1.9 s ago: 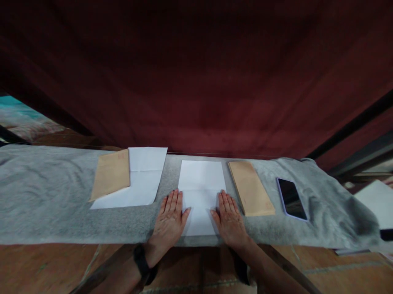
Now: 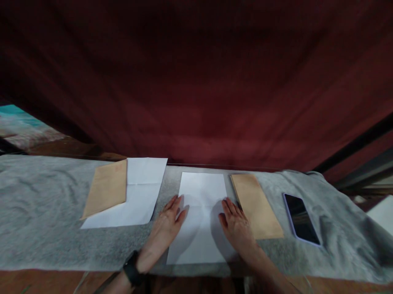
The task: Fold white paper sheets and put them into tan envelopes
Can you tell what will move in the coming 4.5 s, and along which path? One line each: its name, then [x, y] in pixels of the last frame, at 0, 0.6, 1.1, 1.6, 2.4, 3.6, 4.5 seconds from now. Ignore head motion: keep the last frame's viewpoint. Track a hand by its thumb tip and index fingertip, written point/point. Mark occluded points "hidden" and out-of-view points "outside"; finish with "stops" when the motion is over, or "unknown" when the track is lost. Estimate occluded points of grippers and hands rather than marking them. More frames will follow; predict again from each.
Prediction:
left hand: [184, 209]/[183, 199] [183, 211]/[178, 199] [179, 212]/[172, 195] [176, 214]/[176, 197] [171, 210]/[179, 198] [195, 193]/[200, 185] [194, 189]/[190, 178]
right hand: [223, 215]/[221, 202] [226, 212]/[225, 199] [230, 213]/[219, 204] [225, 216]/[216, 211] [208, 203]/[204, 193] [204, 197]/[200, 187] [207, 187]/[212, 177]

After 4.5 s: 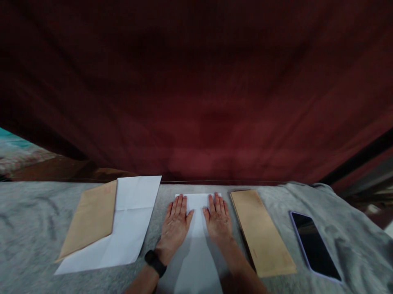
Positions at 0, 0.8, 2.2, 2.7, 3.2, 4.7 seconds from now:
white paper sheet: [197, 238] [197, 238] [199, 248] [193, 223] [199, 220] [198, 228]
left hand: [190, 212]/[186, 198] [191, 253]/[198, 229] outside/[196, 289] [165, 229]/[161, 237] [171, 225]/[169, 210] [193, 230]/[200, 211]
right hand: [205, 209]/[210, 196] [199, 251]/[201, 229] [227, 253]/[210, 237] [228, 245]/[215, 241] [225, 232]/[222, 227] [195, 224]/[197, 209]

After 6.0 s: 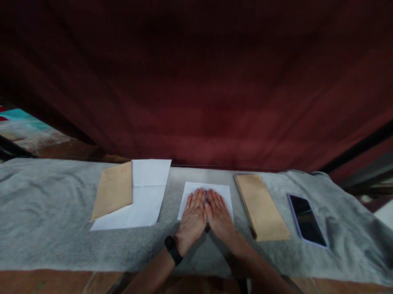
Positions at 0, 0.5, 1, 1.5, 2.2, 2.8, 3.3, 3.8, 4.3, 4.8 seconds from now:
white paper sheet: [206, 203] [206, 203] [206, 203] [206, 203] [206, 203] [208, 199] [224, 183] [201, 202] [205, 207] [204, 207]
left hand: [203, 208]/[205, 193] [204, 204]/[208, 190] [204, 200]/[202, 186] [198, 202]/[191, 189] [190, 200]/[186, 189] [189, 193]/[183, 180] [201, 196]/[195, 186] [185, 201]/[173, 179] [181, 203]/[187, 185] [204, 206]/[203, 192]
right hand: [208, 206]/[207, 193] [208, 203]/[208, 192] [211, 201]/[210, 189] [215, 203]/[220, 189] [212, 213]/[214, 196] [199, 220]/[205, 199] [233, 185]/[228, 181] [228, 195]/[228, 190] [230, 208]/[225, 197] [218, 202]/[218, 191]

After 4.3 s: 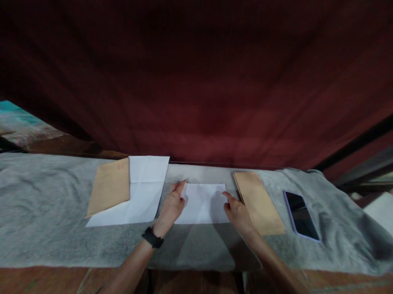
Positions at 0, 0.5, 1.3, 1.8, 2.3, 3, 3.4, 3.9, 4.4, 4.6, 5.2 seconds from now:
left hand: [179, 199]/[185, 181] [202, 202]/[201, 188] [197, 203]/[198, 188] [198, 208]/[189, 192] [194, 208]/[187, 192] [197, 215]/[194, 197] [197, 206]/[195, 189] [197, 201]/[202, 185] [196, 200]/[189, 187] [195, 201]/[186, 187] [206, 218]/[209, 200]
right hand: [228, 204]/[223, 193] [216, 198]/[216, 187] [204, 201]/[206, 188] [210, 204]/[216, 189] [216, 207]/[224, 191] [208, 216]/[213, 198] [209, 206]/[215, 190] [203, 198]/[203, 187] [210, 202]/[216, 187] [212, 204]/[220, 188] [205, 216]/[207, 197]

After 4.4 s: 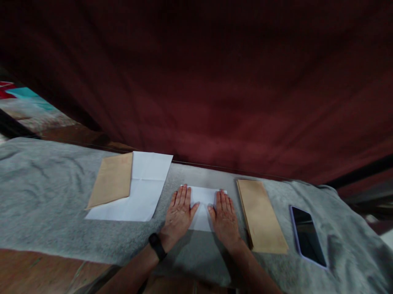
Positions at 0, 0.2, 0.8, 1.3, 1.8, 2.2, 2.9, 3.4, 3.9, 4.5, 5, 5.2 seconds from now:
left hand: [196, 205]/[190, 189] [194, 206]/[187, 189] [204, 225]/[209, 206] [205, 227]/[208, 208] [205, 227]/[203, 207] [196, 219]/[193, 200] [197, 232]/[202, 213] [192, 227]/[187, 205] [189, 224]/[182, 205] [198, 208]/[202, 193] [198, 205]/[201, 191] [196, 203]/[196, 189]
right hand: [210, 208]/[218, 193] [212, 210]/[222, 195] [204, 223]/[207, 204] [206, 226]/[208, 206] [211, 224]/[216, 205] [213, 222]/[223, 203] [199, 235]/[206, 214] [211, 233]/[220, 212] [212, 229]/[222, 211] [201, 203]/[202, 192] [202, 201]/[204, 191] [204, 202]/[208, 191]

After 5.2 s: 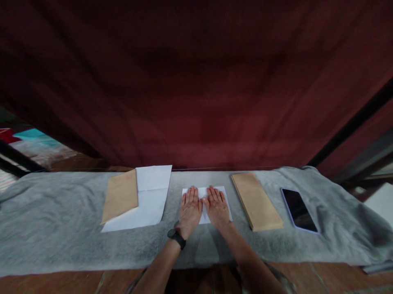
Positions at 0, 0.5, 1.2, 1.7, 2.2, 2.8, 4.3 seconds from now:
left hand: [198, 201]/[197, 190] [192, 202]/[187, 191] [199, 215]/[201, 199] [197, 214]/[195, 199] [193, 214]/[191, 199] [191, 214]/[189, 199] [201, 212]/[200, 197]
right hand: [205, 199]/[207, 189] [213, 198]/[218, 188] [202, 210]/[204, 198] [207, 212]/[210, 198] [214, 212]/[216, 198] [219, 212]/[223, 196] [213, 212]/[217, 196]

